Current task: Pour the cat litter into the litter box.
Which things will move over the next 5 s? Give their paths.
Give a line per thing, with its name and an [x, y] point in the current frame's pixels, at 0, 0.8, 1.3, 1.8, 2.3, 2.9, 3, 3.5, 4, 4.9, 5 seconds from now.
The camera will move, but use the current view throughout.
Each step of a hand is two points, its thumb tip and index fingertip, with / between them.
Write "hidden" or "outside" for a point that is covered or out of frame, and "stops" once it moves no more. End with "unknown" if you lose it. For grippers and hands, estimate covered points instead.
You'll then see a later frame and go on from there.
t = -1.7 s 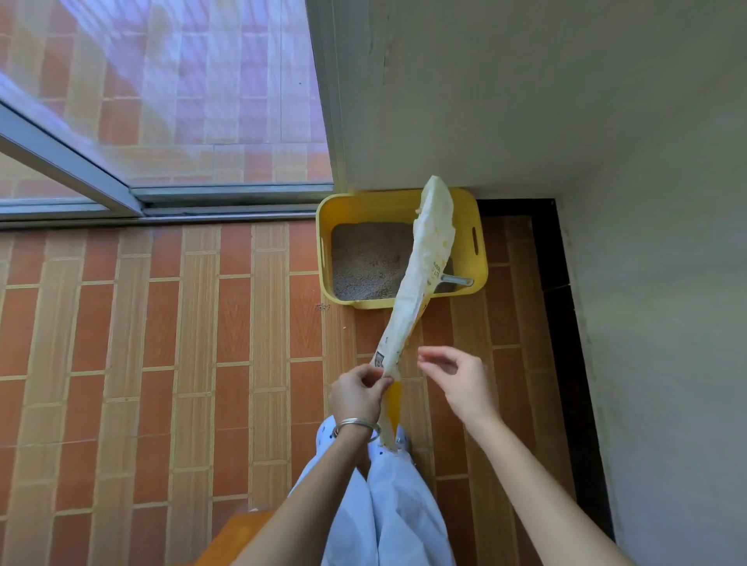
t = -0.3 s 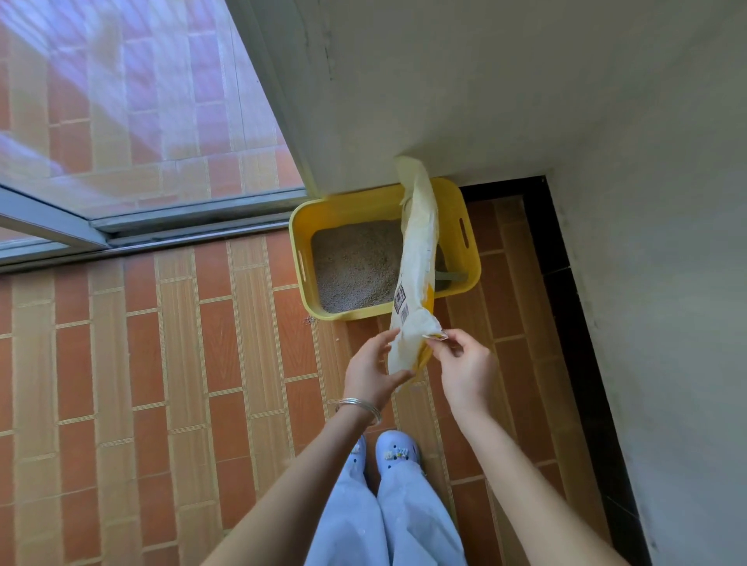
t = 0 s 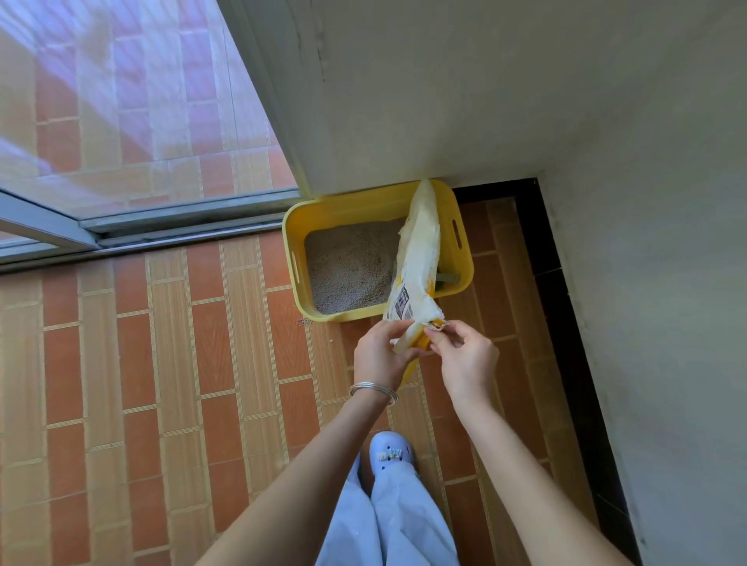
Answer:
white and yellow litter bag: [416, 274] [402, 275] [373, 312] [372, 311] [375, 319] [369, 327] [370, 327] [371, 351] [369, 364] [362, 317] [365, 311]
left hand: [426, 350]/[415, 324] [398, 347]/[392, 324] [360, 376]/[366, 353] [374, 348]/[370, 343] [380, 380]/[374, 376] [380, 314]/[365, 305] [384, 302]/[365, 297] [373, 345]/[371, 339] [376, 358]/[374, 352] [370, 331]/[364, 323] [376, 336]/[369, 329]
right hand: [428, 329]/[429, 331] [400, 324]/[400, 323] [383, 381]/[383, 378] [399, 404]/[388, 391] [373, 330]/[386, 321] [373, 350]/[375, 350] [373, 349]/[375, 351] [382, 354]/[382, 347] [376, 308]/[379, 307] [386, 303]/[384, 305] [374, 284]/[380, 287]

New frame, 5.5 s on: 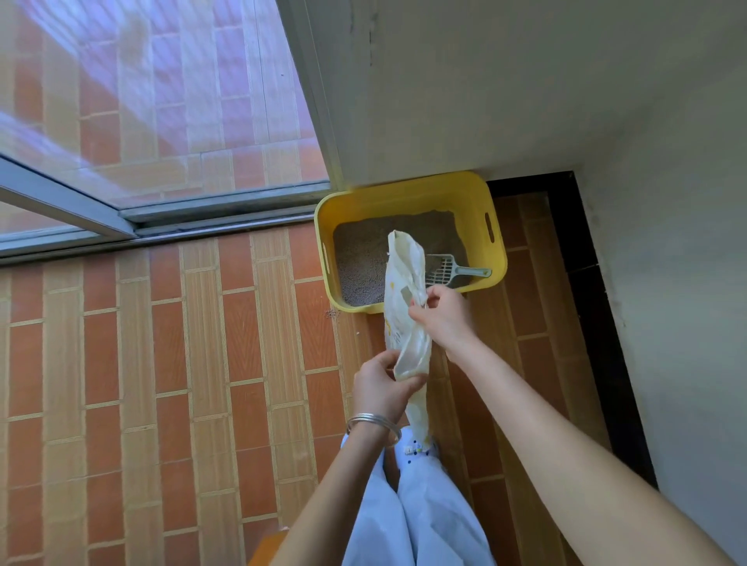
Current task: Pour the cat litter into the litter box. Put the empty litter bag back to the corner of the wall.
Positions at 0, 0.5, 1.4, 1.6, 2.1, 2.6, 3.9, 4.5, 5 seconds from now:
white and yellow litter bag: [407, 327] [427, 352] hidden hidden hidden hidden hidden hidden hidden
left hand: [427, 376]/[421, 361] [404, 336]/[413, 309] unknown
right hand: [409, 309]/[413, 307] [430, 347]/[438, 357] unknown

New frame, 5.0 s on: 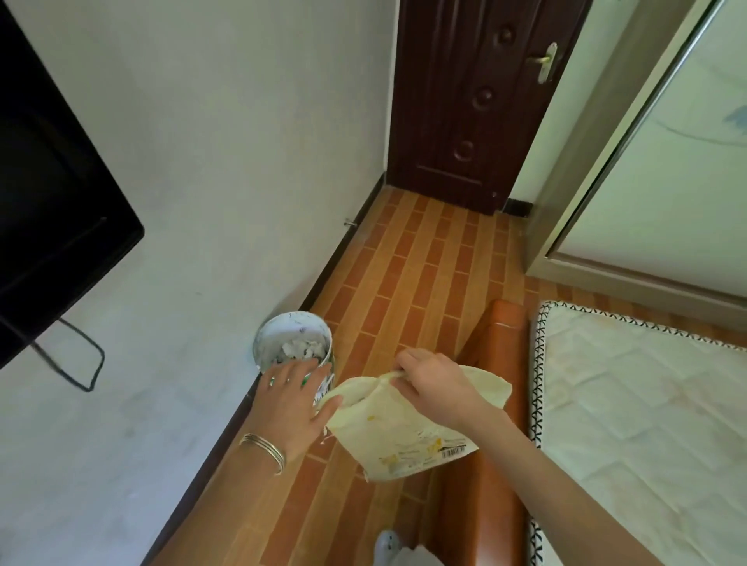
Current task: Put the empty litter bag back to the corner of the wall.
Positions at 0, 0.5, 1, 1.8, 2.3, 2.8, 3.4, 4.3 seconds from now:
white and yellow litter bag: [406, 422] [428, 327] [419, 236] [436, 179] [438, 144] [420, 121] [398, 110] [385, 143]
left hand: [336, 384]/[321, 383] [370, 301]/[352, 307] [368, 211]/[356, 211] [396, 163]/[384, 165] [405, 135]/[393, 140] [390, 121]/[383, 113] [380, 97]/[369, 112] [384, 143]/[372, 144]
right hand: [392, 373]/[393, 368] [422, 289]/[421, 287] [416, 201]/[416, 202] [430, 152]/[429, 154] [433, 127]/[432, 130] [415, 102]/[414, 104] [395, 98]/[394, 100] [382, 139]/[382, 140]

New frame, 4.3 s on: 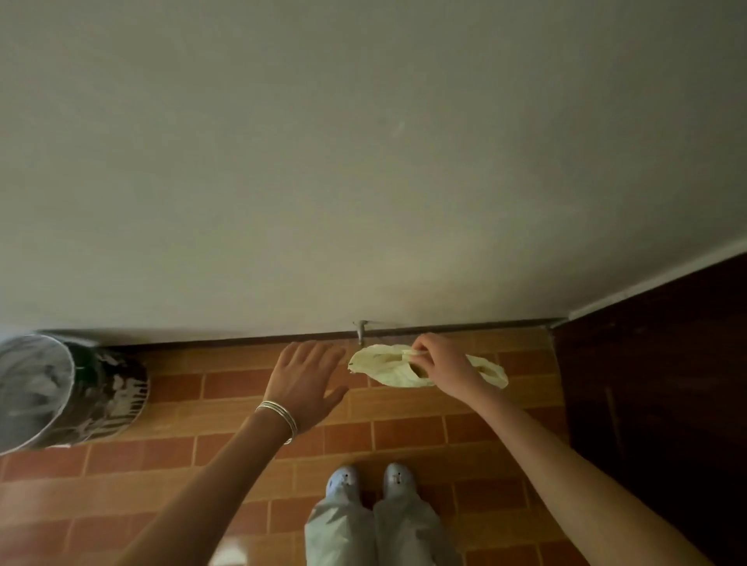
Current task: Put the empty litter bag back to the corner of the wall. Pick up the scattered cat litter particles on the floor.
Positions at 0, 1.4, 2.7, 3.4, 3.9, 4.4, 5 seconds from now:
white and yellow litter bag: [411, 368] [405, 351] [405, 351] hidden hidden hidden hidden
left hand: [349, 384]/[346, 345] [369, 303]/[358, 269] outside unknown
right hand: [411, 354]/[413, 353] [422, 284]/[419, 248] outside unknown

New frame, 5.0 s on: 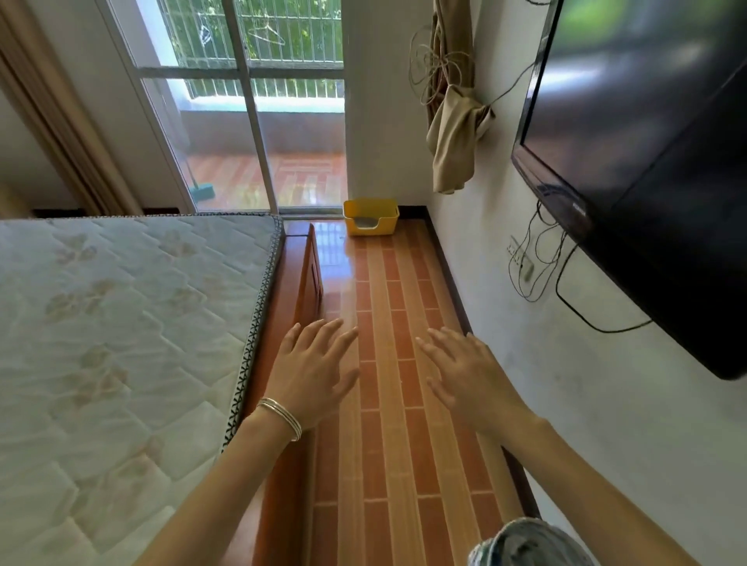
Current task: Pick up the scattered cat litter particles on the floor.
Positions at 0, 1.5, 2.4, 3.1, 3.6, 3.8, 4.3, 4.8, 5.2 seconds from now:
left hand: [356, 371]/[353, 332] [345, 180]/[342, 168] [341, 138]/[340, 130] [338, 116]/[334, 110] [320, 102]/[317, 96] [316, 108]/[313, 103] [323, 127]/[319, 125] [324, 170]/[320, 168] [328, 212]/[324, 209]
right hand: [426, 377]/[417, 337] [376, 183]/[372, 168] [367, 137]/[365, 128] [357, 110]/[353, 102] [339, 98]/[335, 90] [337, 102]/[333, 96] [341, 126]/[335, 123] [336, 168]/[331, 165] [337, 211]/[333, 207]

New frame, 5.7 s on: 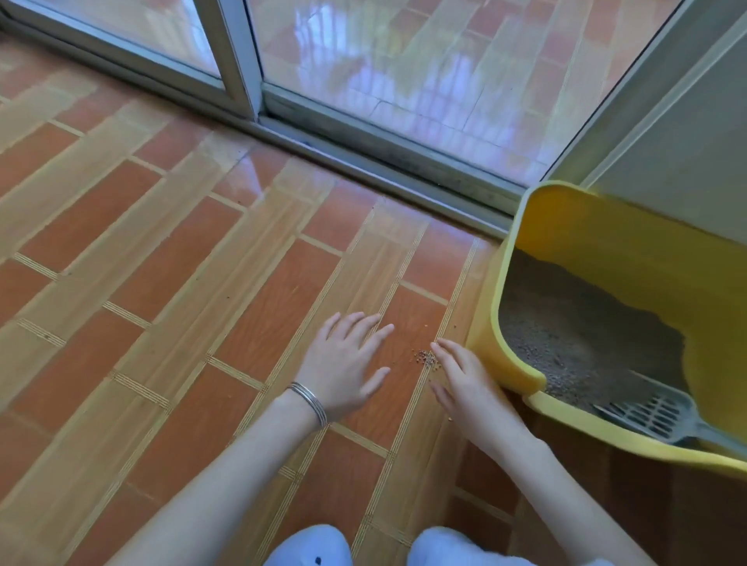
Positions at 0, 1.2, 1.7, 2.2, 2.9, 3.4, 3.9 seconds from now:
small bunch of gray litter particles: [427, 358] [418, 362] [390, 360] [353, 375] [348, 377] [353, 381] [366, 384]
left hand: [391, 363]/[392, 316] [335, 326]/[363, 322] [359, 341]/[385, 337] [357, 340]/[383, 334] [355, 344]/[382, 340] [360, 348]/[387, 343] [369, 352]/[395, 347]
right hand: [432, 380]/[432, 337] [429, 358]/[424, 357] [396, 359]/[399, 359] [436, 366]/[433, 348] [417, 378]/[427, 347] [419, 365]/[422, 366] [399, 366]/[398, 365]

